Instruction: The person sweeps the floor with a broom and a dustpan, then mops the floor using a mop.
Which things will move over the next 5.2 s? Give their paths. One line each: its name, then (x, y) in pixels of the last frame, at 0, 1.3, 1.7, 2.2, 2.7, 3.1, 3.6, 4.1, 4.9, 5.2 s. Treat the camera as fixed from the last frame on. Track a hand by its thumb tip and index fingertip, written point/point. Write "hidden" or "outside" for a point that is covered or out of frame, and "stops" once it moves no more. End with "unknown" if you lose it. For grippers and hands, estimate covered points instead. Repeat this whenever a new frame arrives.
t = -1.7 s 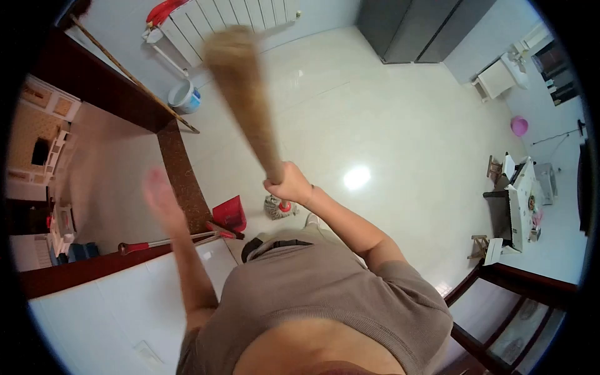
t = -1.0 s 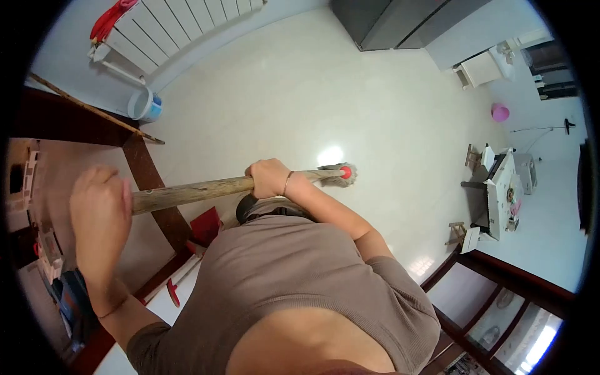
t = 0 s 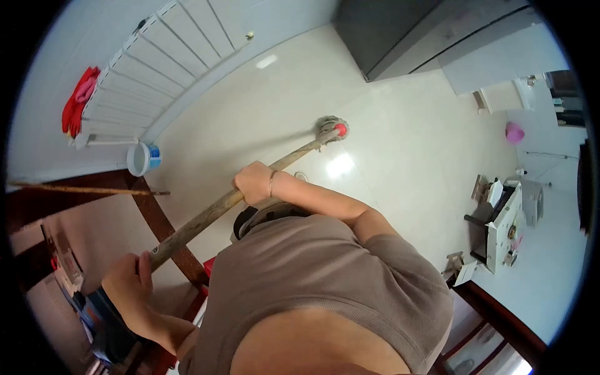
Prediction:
wooden-handled string mop: (246, 189) (425, 92) (470, 90) (503, 96) (522, 109) (527, 99) (527, 110) (524, 118) stops
left hand: (143, 251)/(136, 265) (404, 9)/(395, 1) (468, 29)/(463, 21) (509, 53)/(508, 46) (533, 79)/(531, 74) (533, 82)/(532, 77) (527, 107)/(524, 102) (535, 125)/(533, 121) (535, 121)/(533, 119) (537, 127)/(534, 127)
right hand: (249, 191)/(247, 188) (404, 99)/(401, 96) (454, 98)/(450, 96) (490, 102)/(487, 100) (510, 110)/(509, 108) (519, 100)/(518, 99) (514, 111)/(509, 112) (515, 114)/(515, 114) (524, 113)/(522, 114) (521, 115)/(518, 117)

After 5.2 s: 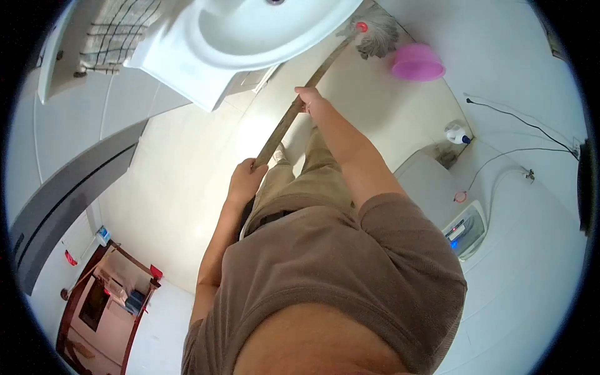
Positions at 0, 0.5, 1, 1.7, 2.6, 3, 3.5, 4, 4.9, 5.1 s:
wooden-handled string mop: (314, 82) (242, 167) (279, 167) (426, 140) (275, 173) (225, 191) (306, 167) (353, 194) (212, 175) (200, 183)
left hand: (265, 165)/(259, 164) (218, 273)/(217, 268) (214, 271)/(208, 260) (392, 168)/(386, 162) (198, 239)/(195, 232) (190, 288)/(183, 279) (240, 236)/(237, 221) (297, 222)/(296, 213) (168, 258)/(162, 246) (148, 270)/(142, 256)
right hand: (294, 85)/(297, 89) (229, 179)/(235, 180) (256, 161)/(257, 163) (405, 127)/(405, 130) (255, 163)/(256, 170) (206, 203)/(208, 202) (293, 145)/(293, 147) (351, 171)/(349, 173) (201, 166)/(203, 165) (186, 169)/(188, 169)

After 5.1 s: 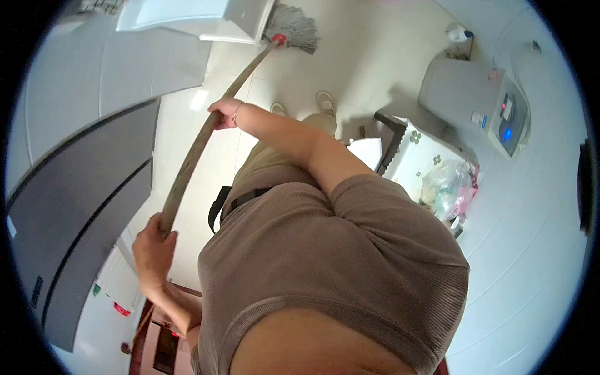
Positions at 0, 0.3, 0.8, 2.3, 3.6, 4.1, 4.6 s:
wooden-handled string mop: (228, 96) (280, 83) (382, 90) (369, 101) (280, 115) (343, 126) (232, 161)
left hand: (173, 233)/(161, 215) (158, 186)/(155, 169) (345, 76)/(335, 66) (291, 114)/(285, 110) (198, 205)/(189, 191) (285, 156)/(280, 151) (179, 231)/(176, 225)
right hand: (207, 107)/(209, 109) (244, 82)/(244, 85) (364, 79)/(361, 82) (335, 91)/(335, 95) (270, 99)/(270, 105) (342, 108)/(341, 112) (252, 133)/(251, 135)

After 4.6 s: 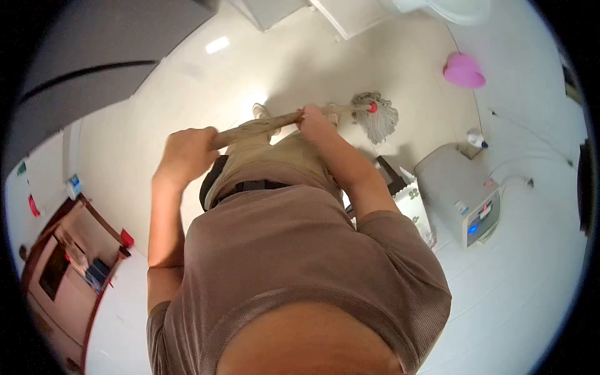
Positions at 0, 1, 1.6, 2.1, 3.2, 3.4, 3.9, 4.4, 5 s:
wooden-handled string mop: (295, 117) (187, 141) (167, 113) (133, 147) (116, 166) (127, 150) (135, 144) (120, 198) (119, 184)
left hand: (215, 151)/(212, 140) (169, 262)/(163, 255) (156, 203)/(158, 200) (132, 219)/(135, 216) (110, 245)/(110, 241) (110, 224)/(111, 217) (120, 226)/(119, 219) (131, 267)/(129, 261) (101, 256)/(101, 250)
right hand: (304, 105)/(301, 107) (202, 152)/(202, 152) (179, 114)/(183, 114) (152, 145)/(152, 144) (127, 169)/(130, 167) (139, 140)/(142, 139) (147, 145)/(149, 144) (130, 206)/(132, 204) (125, 183)/(129, 182)

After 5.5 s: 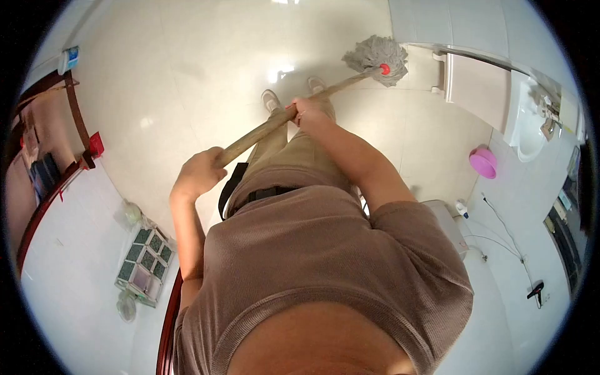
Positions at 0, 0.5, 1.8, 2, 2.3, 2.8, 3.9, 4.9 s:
wooden-handled string mop: (305, 103) (193, 144) (419, 117) (419, 122) (379, 127) (369, 142) (490, 160) (504, 165)
left hand: (221, 171)/(220, 155) (142, 253)/(137, 237) (379, 168)/(371, 155) (379, 169)/(373, 156) (306, 191)/(304, 176) (290, 208)/(289, 190) (474, 171)/(475, 164) (502, 179)/(503, 172)
right hand: (291, 100)/(287, 103) (182, 154)/(184, 152) (397, 102)/(394, 102) (402, 108)/(399, 108) (344, 112)/(340, 109) (336, 126)/(331, 123) (478, 146)/(474, 146) (496, 149)/(494, 148)

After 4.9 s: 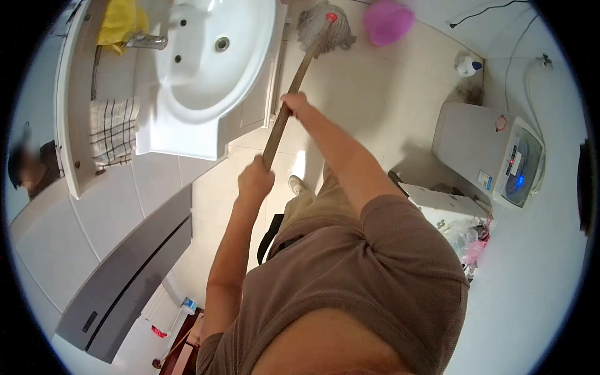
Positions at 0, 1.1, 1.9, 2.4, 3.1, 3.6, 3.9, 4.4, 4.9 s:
wooden-handled string mop: (296, 84) (270, 189) (414, 84) (389, 72) (353, 70) (421, 55) (425, 79) (371, 95) (421, 36)
pink plastic basin: (388, 22) (388, 22) (388, 22) (388, 22) (331, 6) stops
left hand: (267, 169)/(261, 159) (217, 285)/(214, 273) (373, 140)/(365, 134) (349, 139)/(341, 131) (318, 165)/(307, 152) (391, 96)/(384, 90) (380, 114)/(377, 106) (298, 172)/(293, 156) (374, 62)/(375, 48)
right hand: (280, 97)/(283, 98) (244, 207)/(247, 208) (389, 85)/(388, 88) (363, 78)/(363, 80) (323, 84)/(324, 87) (398, 53)/(397, 55) (403, 77)/(401, 79) (338, 106)/(338, 107) (392, 34)/(395, 37)

